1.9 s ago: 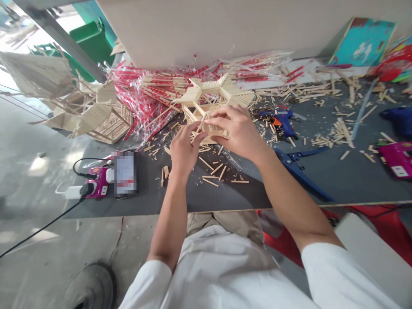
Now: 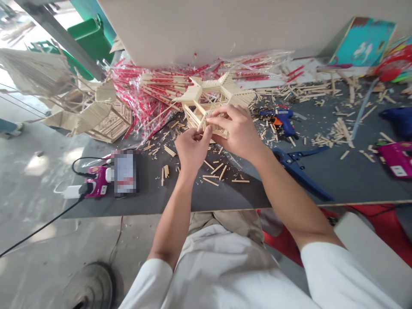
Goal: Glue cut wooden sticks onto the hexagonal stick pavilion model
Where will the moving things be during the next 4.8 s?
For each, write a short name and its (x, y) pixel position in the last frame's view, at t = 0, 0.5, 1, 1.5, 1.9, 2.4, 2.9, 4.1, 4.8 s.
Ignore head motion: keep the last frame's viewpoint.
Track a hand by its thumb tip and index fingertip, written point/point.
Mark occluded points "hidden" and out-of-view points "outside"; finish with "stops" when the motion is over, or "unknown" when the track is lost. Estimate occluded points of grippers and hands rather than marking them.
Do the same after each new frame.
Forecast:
right hand: (211, 132)/(206, 123) (210, 132)/(205, 122) (211, 132)/(206, 122) (209, 133)/(206, 123) (210, 134)/(205, 123) (209, 134)/(205, 122) (210, 134)/(204, 125) (208, 121)/(206, 118) (195, 121)/(197, 116)

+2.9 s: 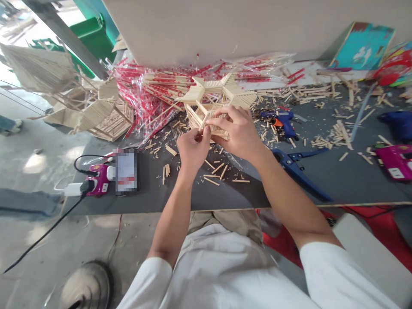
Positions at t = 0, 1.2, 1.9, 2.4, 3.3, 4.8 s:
left hand: (209, 126)/(206, 143) (209, 125)/(206, 143) (209, 124)/(206, 142) (209, 124)/(207, 142) (208, 125)/(205, 141) (195, 136)/(193, 148)
right hand: (212, 133)/(206, 124) (210, 121)/(209, 118) (198, 121)/(200, 115) (207, 125)/(204, 119) (211, 123)/(212, 119) (245, 192)/(266, 207)

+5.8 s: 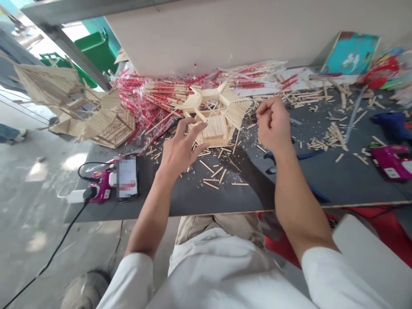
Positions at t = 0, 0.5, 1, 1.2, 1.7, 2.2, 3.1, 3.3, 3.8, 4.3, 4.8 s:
short cut wooden stick: hidden hidden hidden hidden (200, 132) (201, 132) (205, 135) (206, 136) (207, 138) hidden hidden
left hand: (207, 143)/(203, 126) (206, 138)/(206, 129) (206, 140)/(205, 125) (205, 142)/(198, 125) (200, 143)/(196, 141) (201, 140)/(199, 141) (206, 139)/(207, 143) (210, 137)/(208, 136) (210, 139)/(209, 140) (212, 154)/(210, 146) (223, 190)/(226, 191)
right hand: (252, 117)/(244, 113) (231, 129)/(226, 124) (211, 139)/(207, 134) (210, 140)/(207, 135) (209, 138)/(208, 134) (210, 138)/(204, 135) (212, 140)/(213, 134) (214, 140)/(218, 131) (219, 136)/(219, 129) (226, 137)/(230, 137) (224, 170)/(213, 165)

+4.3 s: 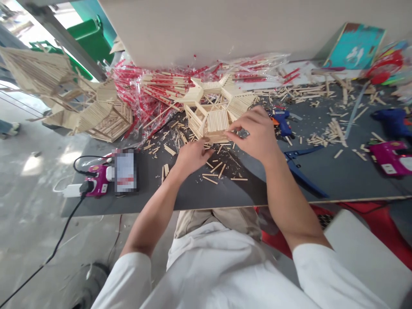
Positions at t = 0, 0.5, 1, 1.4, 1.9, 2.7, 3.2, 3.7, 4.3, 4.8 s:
short cut wooden stick: hidden hidden hidden (207, 156) (205, 150) (205, 128) stops
left hand: (212, 149)/(210, 141) (223, 185)/(226, 186) (188, 215)/(194, 212) (206, 161)/(210, 157) (208, 156)/(206, 152) (208, 130)/(204, 138) (212, 125)/(205, 138) (213, 125)/(206, 137) (211, 129)/(208, 136) (212, 129)/(212, 136)
right hand: (227, 131)/(231, 131) (224, 165)/(213, 159) (217, 168)/(219, 163) (209, 158)/(210, 159) (216, 143)/(219, 144) (218, 132)/(216, 130) (215, 132)/(212, 131) (215, 132)/(212, 130) (214, 133)/(213, 130) (217, 132)/(216, 125)

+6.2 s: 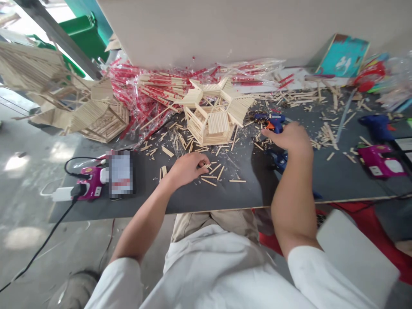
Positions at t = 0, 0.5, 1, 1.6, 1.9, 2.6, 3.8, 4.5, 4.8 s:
short cut wooden stick: (208, 151) (208, 163) (202, 150) (194, 141) (197, 141) (203, 128) stops
left hand: (207, 169)/(208, 165) (209, 164)/(206, 164) (204, 150)/(198, 146) (195, 148)/(194, 143) (195, 146)/(197, 141) (199, 146)/(199, 130) (199, 149)/(199, 130) stops

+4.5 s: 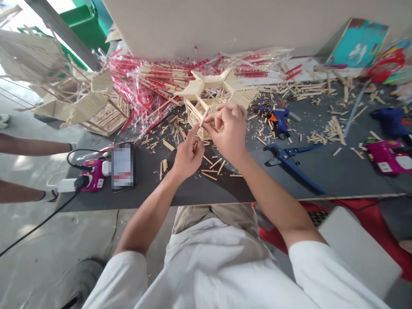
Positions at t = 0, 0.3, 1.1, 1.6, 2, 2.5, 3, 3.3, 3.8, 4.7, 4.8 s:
right hand: (205, 122)/(210, 123) (206, 122)/(208, 123) (206, 122)/(204, 118) (207, 125)/(203, 119) (208, 124)/(204, 114) (208, 124)/(205, 114) (208, 123)/(206, 116) (206, 125)/(205, 121) (205, 123)/(206, 122) (205, 123)/(207, 116) (205, 123)/(206, 116)

